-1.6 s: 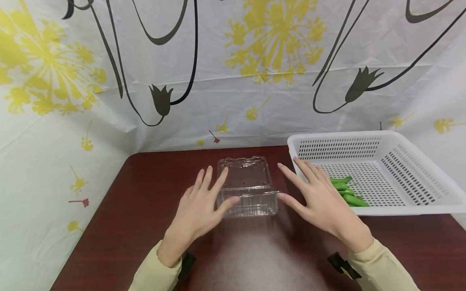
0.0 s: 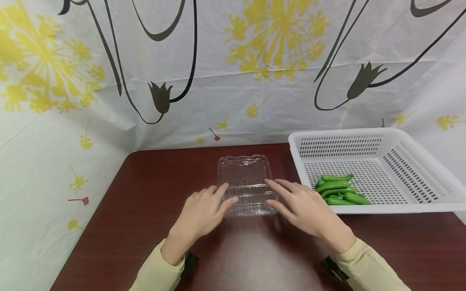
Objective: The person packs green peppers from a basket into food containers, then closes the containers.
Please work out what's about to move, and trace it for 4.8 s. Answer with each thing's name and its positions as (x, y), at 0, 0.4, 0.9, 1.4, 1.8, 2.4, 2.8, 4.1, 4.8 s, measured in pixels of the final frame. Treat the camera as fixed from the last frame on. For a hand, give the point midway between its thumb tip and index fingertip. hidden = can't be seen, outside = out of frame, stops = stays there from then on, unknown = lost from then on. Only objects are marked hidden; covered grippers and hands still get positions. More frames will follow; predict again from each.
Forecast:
left hand: (236, 192) (236, 193) (236, 193) (233, 194) (230, 194) (227, 193) (222, 193) (218, 193) (218, 195)
right hand: (271, 191) (269, 194) (271, 196) (272, 202) (272, 201) (272, 202) (271, 203) (272, 212) (273, 217)

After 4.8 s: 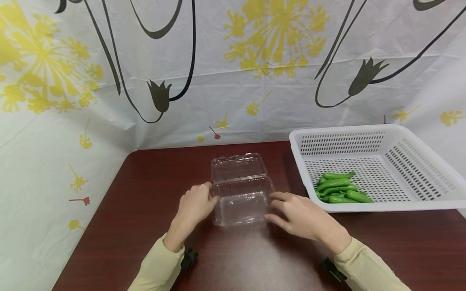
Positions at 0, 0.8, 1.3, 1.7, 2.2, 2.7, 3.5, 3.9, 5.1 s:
right hand: (273, 215) (271, 205) (275, 199) (275, 201) (276, 201) (276, 201) (282, 193) (287, 188) (301, 178)

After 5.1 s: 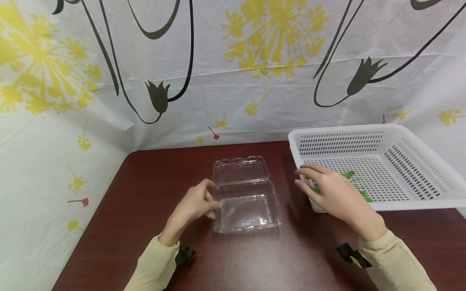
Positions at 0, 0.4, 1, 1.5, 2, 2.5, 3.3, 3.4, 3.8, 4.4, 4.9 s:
right hand: (300, 178) (305, 175) (313, 172) (319, 170) (323, 169) (327, 167) (330, 167) (330, 167) (330, 169) (333, 173) (332, 176)

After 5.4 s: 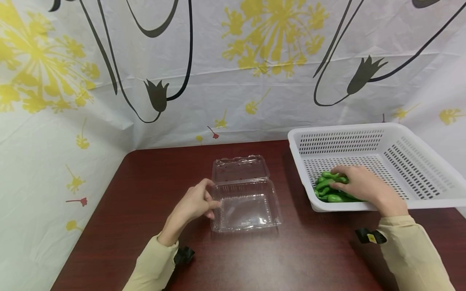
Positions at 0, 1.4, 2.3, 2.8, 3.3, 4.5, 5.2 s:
curved green pepper: (332, 181) (332, 180) (333, 173) (332, 171) (328, 167) (321, 161) (314, 164)
right hand: (334, 179) (339, 180) (343, 174) (342, 171) (340, 169) (336, 164) (327, 167)

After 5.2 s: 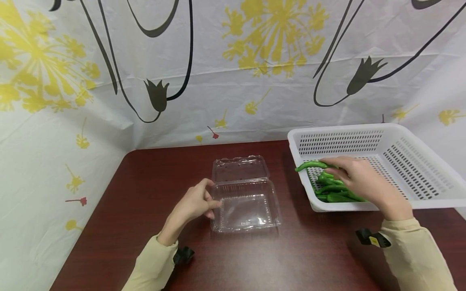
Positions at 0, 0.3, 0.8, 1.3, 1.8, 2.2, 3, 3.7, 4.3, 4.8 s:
curved green pepper: (314, 164) (311, 165) (307, 167) (303, 171) (299, 174) (297, 175) (291, 176) (284, 180) (276, 185) (270, 192)
right hand: (326, 167) (324, 168) (320, 169) (315, 173) (311, 176) (310, 177) (305, 178) (298, 181) (290, 186) (282, 193)

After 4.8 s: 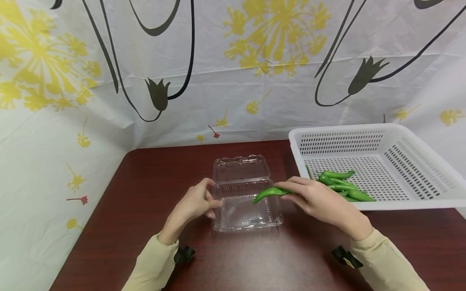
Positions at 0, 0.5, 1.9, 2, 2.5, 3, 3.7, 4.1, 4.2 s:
curved green pepper: (272, 192) (266, 200) (258, 214) (258, 214) (256, 216) (252, 217) (250, 220) stops
right hand: (284, 193) (277, 201) (266, 214) (266, 215) (265, 215) (264, 216) (263, 220) stops

